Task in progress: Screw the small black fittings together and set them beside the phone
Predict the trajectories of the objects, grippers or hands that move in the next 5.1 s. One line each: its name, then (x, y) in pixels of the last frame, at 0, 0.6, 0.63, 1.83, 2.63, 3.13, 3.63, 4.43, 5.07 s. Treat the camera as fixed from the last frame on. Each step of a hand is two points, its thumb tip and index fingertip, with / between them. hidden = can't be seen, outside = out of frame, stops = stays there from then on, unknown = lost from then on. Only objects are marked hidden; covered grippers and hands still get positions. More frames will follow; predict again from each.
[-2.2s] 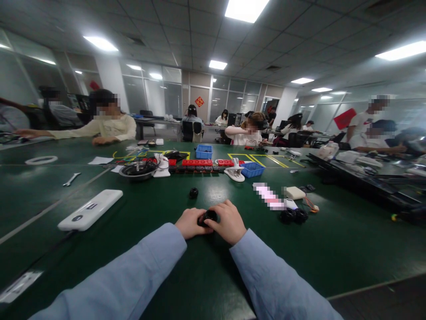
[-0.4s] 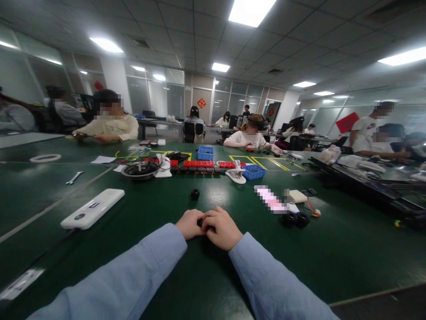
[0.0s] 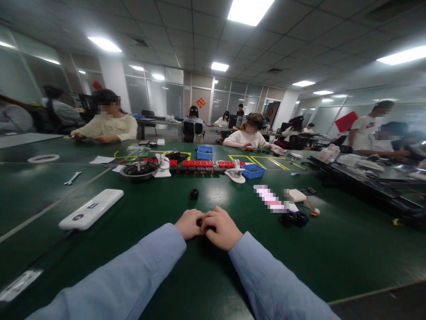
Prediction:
right hand: (210, 230)/(203, 235) (207, 218)/(211, 206) (206, 219)/(211, 207) (209, 221)/(206, 214) (212, 226)/(201, 225) (213, 225)/(202, 231) (215, 223)/(204, 227) (208, 220)/(213, 214) (208, 220)/(213, 215)

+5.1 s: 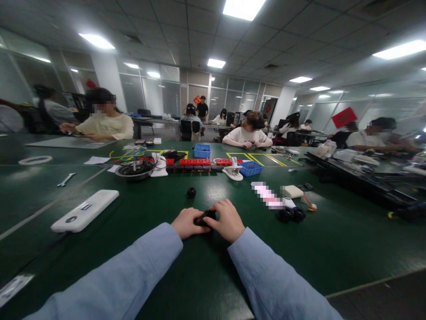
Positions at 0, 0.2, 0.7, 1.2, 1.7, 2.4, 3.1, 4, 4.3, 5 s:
right hand: (205, 218)/(209, 213) (206, 219)/(209, 213) (208, 220)/(206, 212) (209, 224)/(203, 215) (213, 224)/(200, 220) (208, 225)/(200, 228) (202, 217)/(210, 200) (202, 220)/(208, 213) (202, 220)/(208, 213) (205, 221)/(203, 213)

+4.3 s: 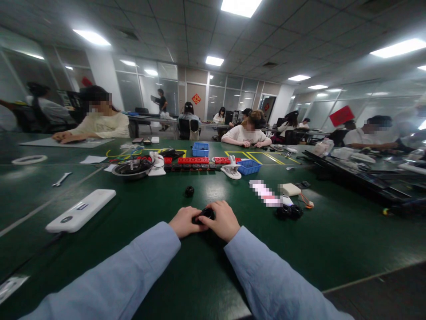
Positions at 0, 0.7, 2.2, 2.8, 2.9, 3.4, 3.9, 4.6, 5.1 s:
right hand: (200, 218)/(206, 211) (203, 220)/(201, 211) (205, 219)/(198, 226) (203, 219)/(201, 231) (204, 219)/(199, 230) (200, 216)/(205, 201) (200, 217)/(206, 210) (203, 218)/(205, 210) (204, 220)/(200, 211)

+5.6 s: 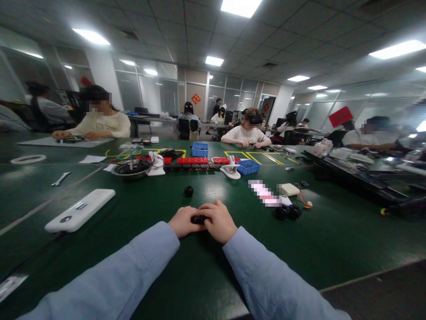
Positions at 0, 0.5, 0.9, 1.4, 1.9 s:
right hand: (208, 219)/(194, 216) (207, 215)/(197, 221) (205, 218)/(195, 227) (199, 217)/(199, 205) (199, 217)/(199, 210)

